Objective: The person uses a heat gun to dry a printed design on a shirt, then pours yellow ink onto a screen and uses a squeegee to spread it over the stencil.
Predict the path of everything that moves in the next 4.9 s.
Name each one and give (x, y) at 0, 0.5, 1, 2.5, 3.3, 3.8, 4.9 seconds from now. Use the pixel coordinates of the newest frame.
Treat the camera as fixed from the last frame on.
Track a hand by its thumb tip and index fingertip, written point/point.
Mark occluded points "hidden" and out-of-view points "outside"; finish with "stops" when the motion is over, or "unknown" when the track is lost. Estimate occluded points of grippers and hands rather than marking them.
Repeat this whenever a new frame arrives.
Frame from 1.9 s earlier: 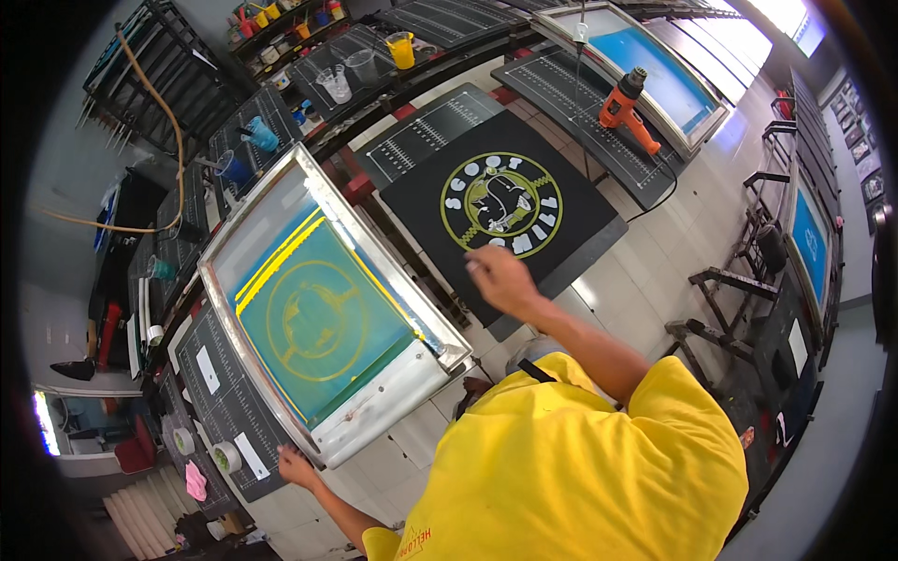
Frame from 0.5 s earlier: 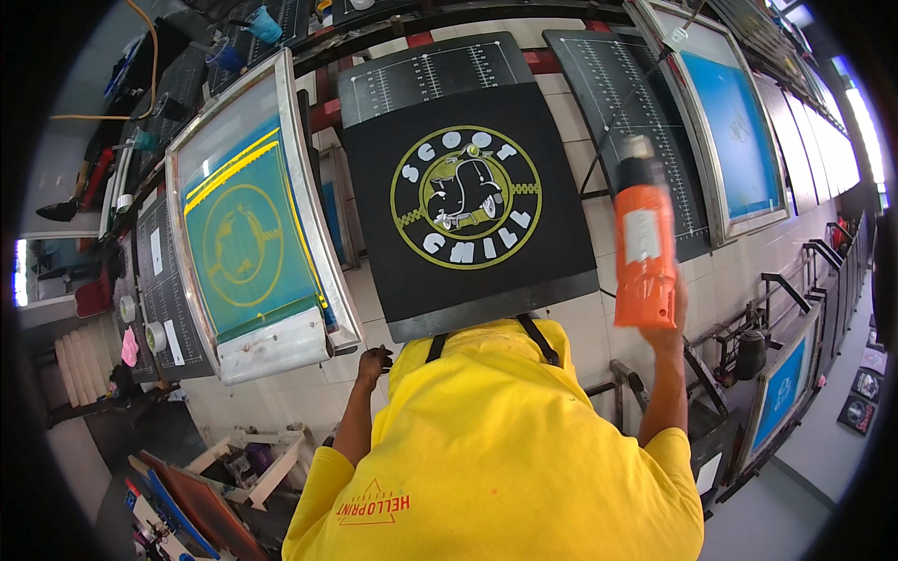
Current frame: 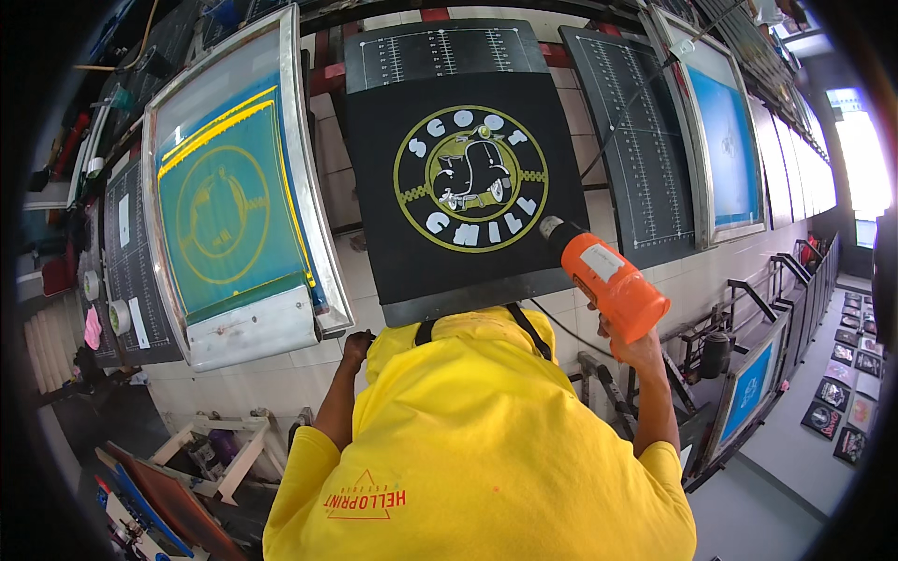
orange heat gun: (608, 280) (588, 254) (578, 246) (587, 223) (583, 223) (583, 222) (584, 206)
right hand: (597, 321)/(600, 301) (599, 292)/(598, 279) (598, 282)/(599, 271) (604, 261)/(606, 256) (602, 260)/(604, 256) (602, 258)/(604, 257) (603, 242)/(605, 239)

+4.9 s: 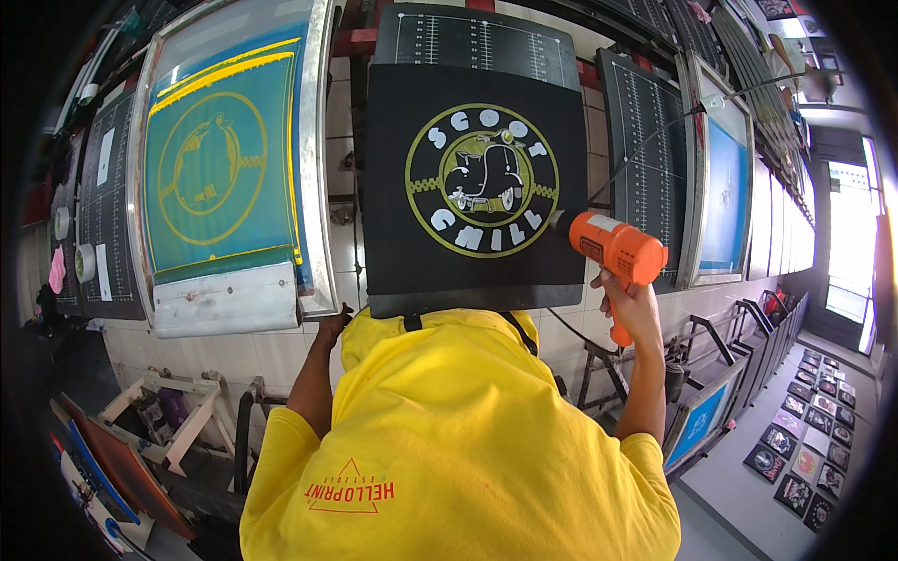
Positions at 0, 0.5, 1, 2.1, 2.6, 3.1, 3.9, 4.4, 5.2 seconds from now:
orange heat gun: (613, 247) (614, 243) (617, 232) (606, 190) (596, 164) (551, 148) (490, 142) (466, 145) (470, 199)
right hand: (603, 271)/(603, 268) (605, 263)/(605, 260) (607, 252)/(605, 250) (591, 219)/(592, 215) (581, 190)/(582, 191) (542, 176)/(545, 173) (491, 174)/(494, 161) (468, 177)/(474, 168) (480, 227)/(480, 206)

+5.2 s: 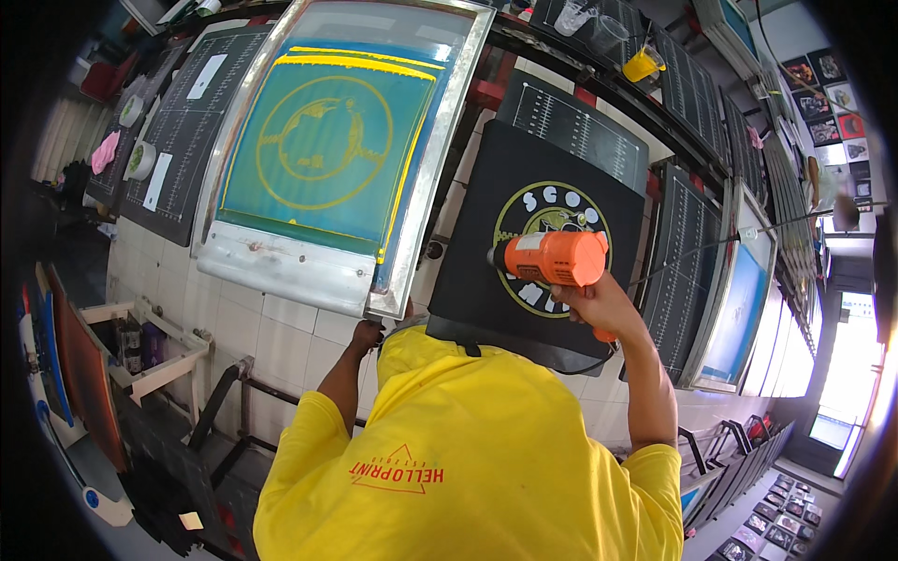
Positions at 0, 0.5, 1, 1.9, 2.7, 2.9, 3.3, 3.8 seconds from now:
orange heat gun: (553, 259) (562, 278) (583, 291) (613, 318) (635, 312) (633, 297) (649, 266) (617, 243)
left hand: (382, 325)/(385, 328) (381, 315)/(385, 326) stops
right hand: (556, 284)/(557, 268) (559, 309)/(561, 282) (573, 322)/(578, 302) (599, 350)/(606, 330) (621, 333)/(625, 326) (624, 316)/(626, 312) (632, 283)/(631, 286) (608, 265)/(608, 263)

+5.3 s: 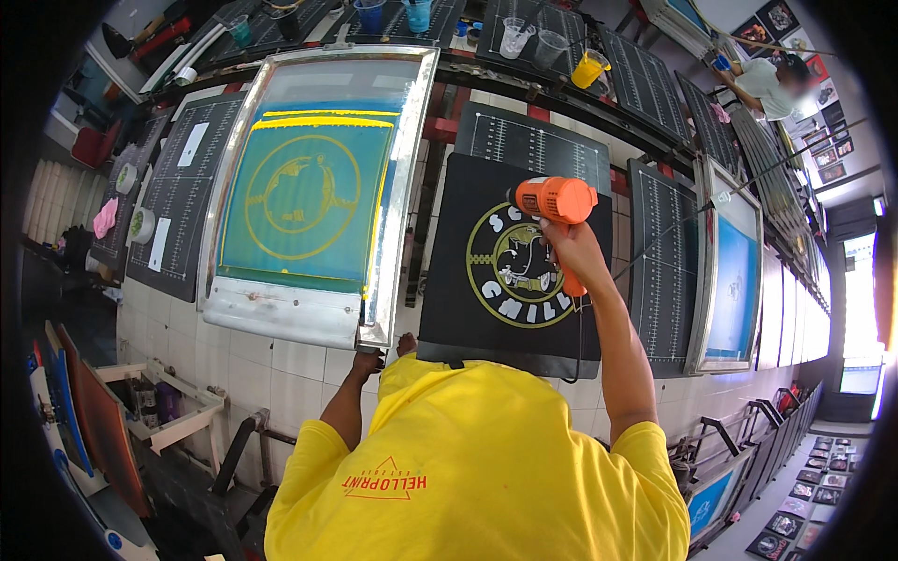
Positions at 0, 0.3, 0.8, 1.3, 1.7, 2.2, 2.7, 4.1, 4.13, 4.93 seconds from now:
orange heat gun: (554, 201) (569, 195) (602, 202) (614, 221) (621, 247) (635, 268) (617, 280) (561, 285) (558, 290) (621, 281)
right hand: (542, 229)/(543, 230) (555, 218)/(556, 222) (590, 223)/(590, 223) (606, 242)/(605, 244) (615, 263)/(615, 264) (626, 284)/(626, 284) (605, 301)/(606, 300) (562, 307)/(566, 300) (563, 309)/(567, 302) (606, 304)/(608, 303)

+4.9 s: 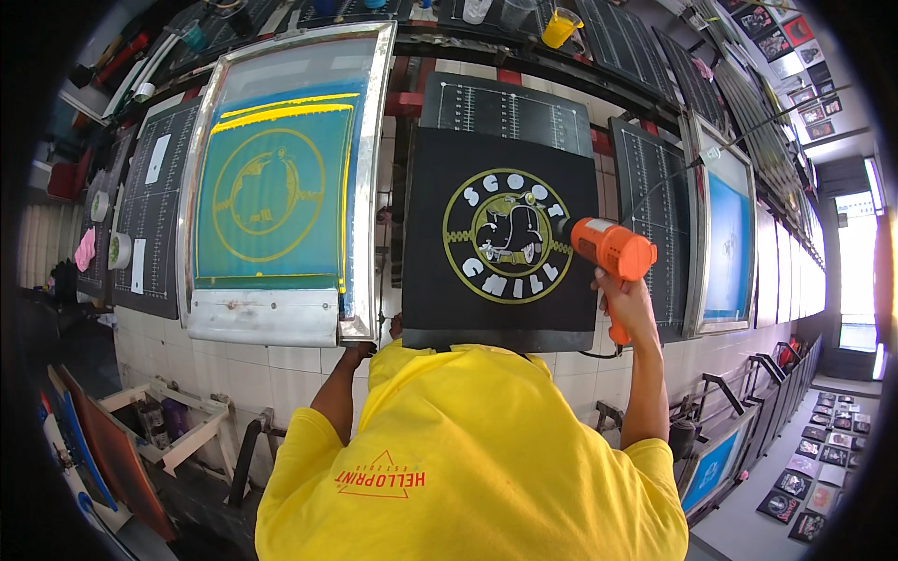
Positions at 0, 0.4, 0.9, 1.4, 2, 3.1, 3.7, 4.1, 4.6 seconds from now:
orange heat gun: (610, 248) (573, 216) (527, 172) (517, 242) (534, 284) (626, 279) (617, 214) (552, 195) (521, 214)
right hand: (596, 273)/(599, 271) (572, 236)/(573, 230) (516, 205)/(518, 198) (523, 265)/(524, 249) (543, 307)/(544, 289) (611, 307)/(613, 304) (599, 239)/(599, 238) (546, 222)/(545, 215) (518, 247)/(517, 235)

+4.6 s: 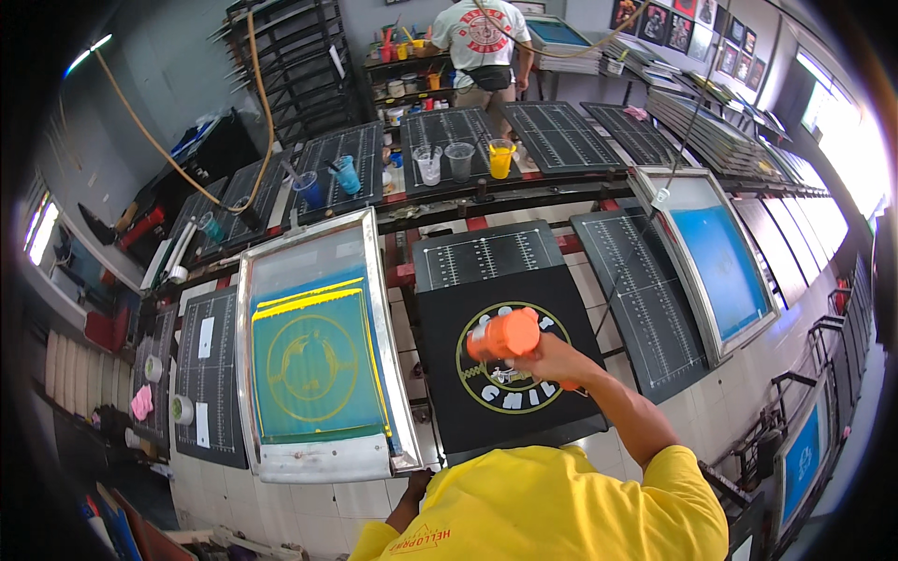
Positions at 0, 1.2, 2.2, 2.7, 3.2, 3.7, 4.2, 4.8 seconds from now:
orange heat gun: (505, 338) (565, 379) (570, 342) (509, 362) (519, 331) (520, 383) (584, 364) (556, 307)
left hand: (434, 467)/(433, 467) (431, 460)/(431, 460) (434, 437)/(433, 439) (427, 466)/(428, 467) (433, 464)/(433, 465) (430, 460)/(430, 462) (430, 459)/(431, 462) (433, 472)/(432, 473)
right hand: (509, 364)/(510, 355) (565, 407)/(564, 390) (563, 370)/(563, 356) (517, 384)/(518, 366) (513, 364)/(514, 345) (534, 400)/(534, 387) (579, 399)/(580, 380) (551, 337)/(555, 333)

